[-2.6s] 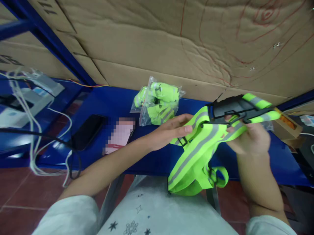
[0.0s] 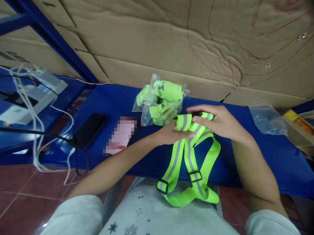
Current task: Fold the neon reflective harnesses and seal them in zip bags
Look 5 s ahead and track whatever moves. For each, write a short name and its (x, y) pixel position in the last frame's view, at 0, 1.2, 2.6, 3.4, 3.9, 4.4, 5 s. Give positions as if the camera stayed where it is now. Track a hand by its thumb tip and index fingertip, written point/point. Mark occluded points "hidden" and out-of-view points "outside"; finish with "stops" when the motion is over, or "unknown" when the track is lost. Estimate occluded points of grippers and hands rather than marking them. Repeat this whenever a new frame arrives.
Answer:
neon green reflective harness: (191, 150) (191, 147) (257, 99) (266, 117) (266, 119) (231, 119) (220, 122)
left hand: (198, 135)/(198, 125) (200, 139)/(197, 133) (197, 132)/(195, 112) (193, 173)/(208, 168) (198, 154)/(209, 135) (228, 154)/(225, 121) (206, 147)/(216, 113)
right hand: (192, 118)/(189, 106) (183, 128)/(187, 124) unknown

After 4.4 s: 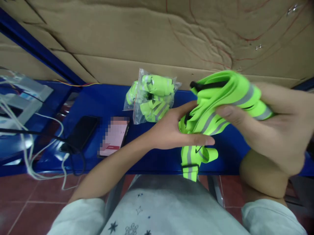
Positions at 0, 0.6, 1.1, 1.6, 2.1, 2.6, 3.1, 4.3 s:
neon green reflective harness: (216, 108) (205, 112) (192, 128) (186, 129) (183, 136) (179, 132) (187, 125) (185, 120)
left hand: (215, 144)/(212, 111) (195, 140)/(203, 104) (193, 142)/(193, 151) (189, 139)/(193, 146) (189, 135)/(192, 141) (189, 143)/(192, 140) (189, 148)/(201, 135) (191, 132)/(189, 122)
right hand: (213, 113)/(218, 99) (200, 116)/(203, 99) (187, 113)/(190, 118) (181, 108)/(176, 98) (176, 114)/(168, 114) (171, 117)/(169, 108) (186, 109)/(187, 104) (179, 113)/(181, 106)

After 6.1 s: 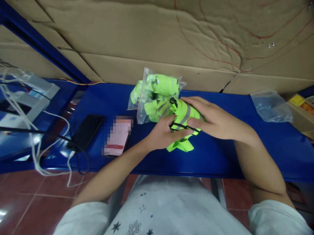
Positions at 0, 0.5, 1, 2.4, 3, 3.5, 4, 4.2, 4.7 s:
neon green reflective harness: (185, 121) (182, 120) (188, 121) (194, 96) (200, 93) (203, 92) (213, 84) (208, 87) (226, 91)
left hand: (192, 133)/(185, 130) (192, 131)/(188, 122) (193, 141)/(196, 129) (180, 118)/(174, 110) (180, 115)/(173, 105) (188, 122)/(182, 109) (190, 126)/(178, 107) (188, 120)/(176, 106) (186, 128)/(187, 114)
right hand: (182, 123)/(176, 103) (176, 119)/(175, 99) (186, 106)/(183, 108) (212, 78)/(197, 82) (220, 71)/(207, 76) (221, 67)/(208, 72) (241, 58)/(221, 66) (236, 62)/(216, 67) (256, 64)/(228, 68)

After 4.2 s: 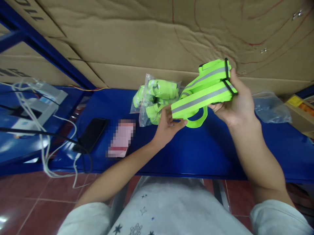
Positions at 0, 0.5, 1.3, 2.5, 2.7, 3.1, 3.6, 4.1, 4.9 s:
neon green reflective harness: (205, 90) (221, 94) (206, 101) (197, 108) (200, 103) (207, 98) (208, 96) (193, 124) (192, 122)
left hand: (188, 122)/(176, 109) (186, 130)/(186, 116) (186, 126)/(190, 114) (174, 124)/(178, 130) (176, 124)/(181, 129) (187, 122)/(184, 119) (182, 119)/(179, 110) (197, 148)/(199, 130) (194, 142)/(195, 131)
right hand: (230, 68)/(212, 72) (245, 70)/(222, 73) (214, 88)/(205, 92) (204, 89)/(200, 94) (211, 83)/(205, 89) (213, 82)/(204, 86) (222, 82)/(210, 85) (193, 121)/(189, 102) (192, 113)/(190, 115)

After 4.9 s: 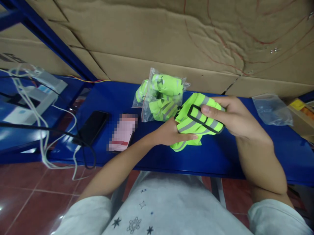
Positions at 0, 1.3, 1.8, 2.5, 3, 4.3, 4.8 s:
neon green reflective harness: (198, 119) (192, 134) (195, 133) (193, 135) (196, 133) (200, 119) (195, 118)
left hand: (198, 140)/(199, 129) (196, 132)/(199, 131) (199, 143)/(199, 140) (204, 142)/(204, 128) (206, 148)/(205, 139) (192, 132)/(199, 113) (188, 130)/(192, 134)
right hand: (200, 110)/(197, 112) (183, 123)/(183, 110) (198, 120)/(198, 110) (193, 130)/(200, 109) (196, 130)/(202, 110) (200, 116)/(202, 109) (201, 110)/(195, 112)

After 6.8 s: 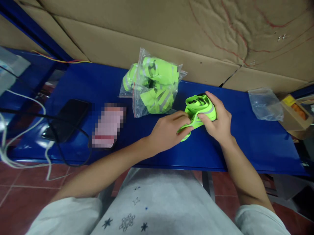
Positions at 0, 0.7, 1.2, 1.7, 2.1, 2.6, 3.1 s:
neon green reflective harness: (200, 113) (201, 116) (206, 113) (200, 118) (201, 122) (188, 131) (195, 119)
left hand: (194, 128)/(189, 126) (191, 135)/(190, 127) (194, 136)/(196, 132) (194, 126)/(194, 120) (186, 123)/(195, 119) (183, 122)/(182, 124) (189, 120)/(187, 107)
right hand: (196, 117)/(204, 94) (201, 119)/(207, 95) (209, 115)/(212, 93) (207, 118)/(208, 95) (209, 115)/(203, 97) (195, 117)/(193, 103) (203, 109)/(202, 96)

